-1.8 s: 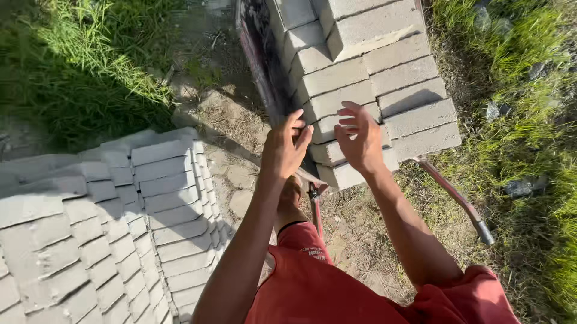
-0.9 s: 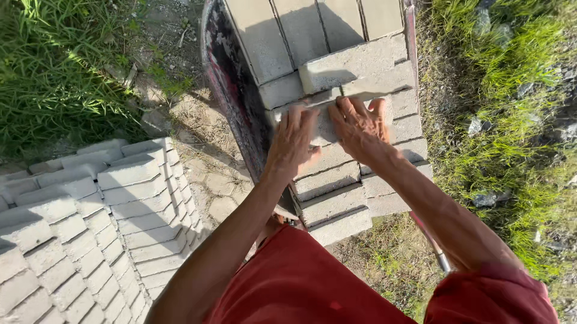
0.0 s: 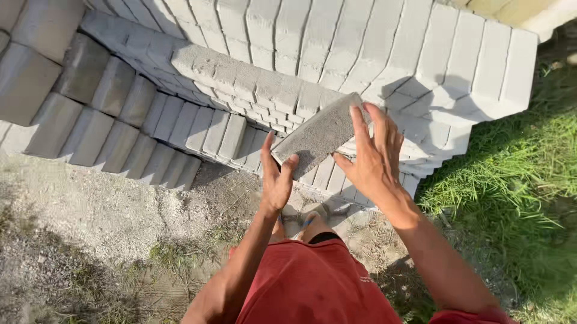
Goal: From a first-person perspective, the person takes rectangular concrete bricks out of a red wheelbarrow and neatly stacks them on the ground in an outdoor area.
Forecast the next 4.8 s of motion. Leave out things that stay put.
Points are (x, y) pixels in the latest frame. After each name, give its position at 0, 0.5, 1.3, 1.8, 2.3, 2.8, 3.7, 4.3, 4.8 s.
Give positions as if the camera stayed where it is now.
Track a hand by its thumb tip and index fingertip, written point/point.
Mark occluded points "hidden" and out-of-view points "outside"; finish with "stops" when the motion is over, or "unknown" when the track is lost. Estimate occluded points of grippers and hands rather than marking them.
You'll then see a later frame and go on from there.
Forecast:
gray concrete brick: (320, 136) (180, 10) outside hidden hidden hidden hidden hidden hidden
gray concrete brick: outside outside outside outside outside outside outside (445, 217) (297, 93)
left hand: (297, 154)/(272, 131) (134, 22)/(116, 35) outside (340, 147)/(343, 158) outside outside outside (468, 199)/(457, 193) (247, 109)/(240, 92)
right hand: (340, 155)/(353, 107) outside outside (375, 184)/(395, 185) outside outside outside (489, 219)/(498, 219) (284, 88)/(304, 74)

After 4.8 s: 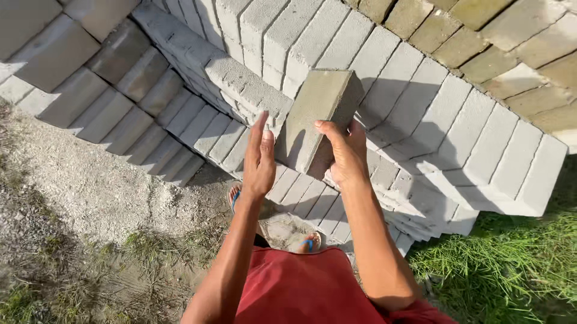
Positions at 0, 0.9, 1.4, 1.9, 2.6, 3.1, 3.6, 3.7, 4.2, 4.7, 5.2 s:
gray concrete brick: (318, 121) outside outside stops
gray concrete brick: outside outside outside outside outside (362, 322) (282, 86) (268, 45) outside stops
left hand: (269, 131)/(266, 111) outside (315, 146)/(318, 146) outside outside (361, 311)/(358, 291) (257, 66)/(267, 84) (210, 26)/(234, 40) outside (210, 6)/(199, 1) (340, 314)/(341, 310)
right hand: (309, 119)/(331, 109) outside (345, 175)/(355, 177) outside outside outside (262, 65)/(316, 72) (251, 22)/(301, 41) outside outside/(288, 3) outside

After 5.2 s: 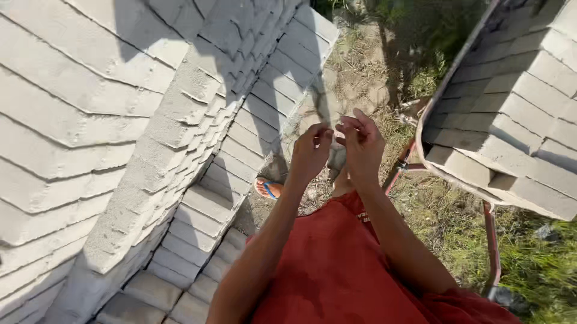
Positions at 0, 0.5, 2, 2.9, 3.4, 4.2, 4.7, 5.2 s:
gray concrete brick: (545, 198) (545, 198) (503, 147) (54, 190) (11, 192) (39, 176) stops
gray concrete brick: (500, 157) (500, 157) (500, 157) (500, 157) (500, 157) (500, 157) (500, 157) (500, 141)
left hand: (330, 131)/(329, 127) (521, 172)/(522, 161) (494, 163)/(466, 150) (33, 305)/(41, 322) outside (157, 151)/(134, 157) (432, 138)/(434, 117) (495, 136)/(508, 122)
right hand: (347, 124)/(353, 110) (528, 182)/(545, 177) outside outside outside (152, 118)/(139, 100) (452, 155)/(465, 141) (499, 161)/(516, 132)

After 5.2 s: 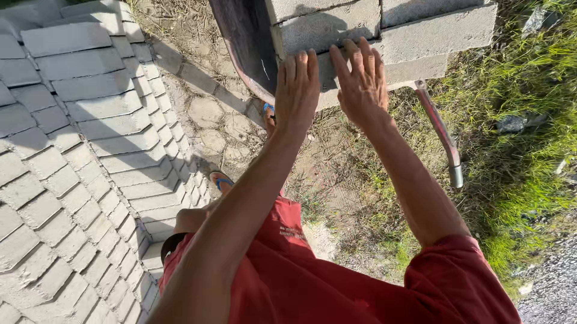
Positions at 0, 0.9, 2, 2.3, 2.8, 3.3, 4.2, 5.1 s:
gray concrete brick: (326, 70) outside outside outside stops
gray concrete brick: (437, 34) (437, 34) (437, 34) (437, 34) (437, 34) (437, 34) (366, 84) outside
left hand: (310, 76)/(309, 51) (40, 302)/(46, 278) outside outside (94, 251)/(97, 236) (329, 121)/(331, 90) (344, 108)/(324, 101) outside
right hand: (349, 86)/(335, 47) outside outside outside (66, 252)/(53, 238) (366, 108)/(375, 86) (374, 112)/(390, 71) outside

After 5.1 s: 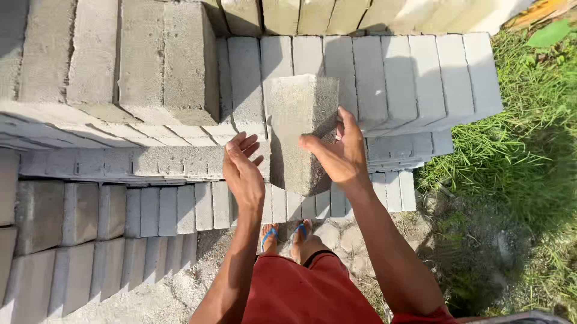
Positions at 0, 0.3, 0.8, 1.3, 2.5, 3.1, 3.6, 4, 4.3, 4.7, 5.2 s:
gray concrete brick: (302, 133) (214, 73) (208, 55) hidden hidden hidden (209, 77) stops
gray concrete brick: outside outside outside outside outside (396, 254) (260, 103) (246, 78) (254, 73) stops
left hand: (227, 144)/(246, 135) (187, 124)/(154, 119) (189, 109)/(155, 114) (386, 249)/(379, 248) outside (374, 238)/(366, 243) (232, 162)/(213, 150) (245, 126)/(212, 134) (251, 146)/(224, 141) (397, 263)/(395, 258) outside
right hand: (300, 144)/(339, 110) (201, 74)/(248, 59) (225, 63)/(245, 55) (415, 246)/(417, 238) outside (386, 263)/(422, 253) (251, 101)/(281, 85) (256, 76)/(277, 61) (290, 102)/(299, 92) (413, 271)/(417, 263) outside

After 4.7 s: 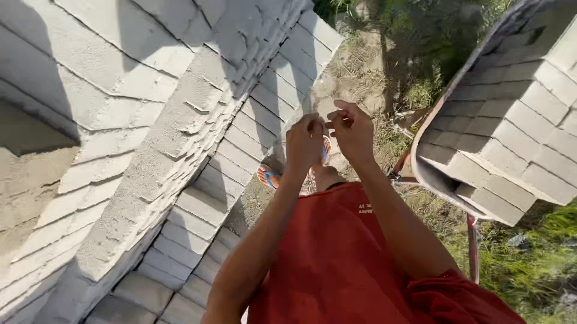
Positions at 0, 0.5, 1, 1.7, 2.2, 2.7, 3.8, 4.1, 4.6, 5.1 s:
gray concrete brick: (496, 206) (496, 206) (495, 202) (521, 173) (349, 38) (31, 85) hidden hidden hidden hidden
left hand: (322, 122)/(321, 118) (466, 201)/(456, 185) (484, 195)/(461, 192) (527, 158)/(496, 159) (314, 68)/(308, 86) (83, 138)/(124, 138) (149, 81)/(146, 89) (350, 85)/(349, 86) (451, 158)/(450, 147) (475, 154)/(450, 151)
right hand: (338, 116)/(336, 104) (480, 213)/(489, 206) (528, 212)/(520, 211) (545, 203)/(525, 195) (412, 15)/(394, 42) outside (143, 28)/(140, 19) (368, 74)/(367, 60) (468, 178)/(465, 174) (488, 174)/(483, 174)

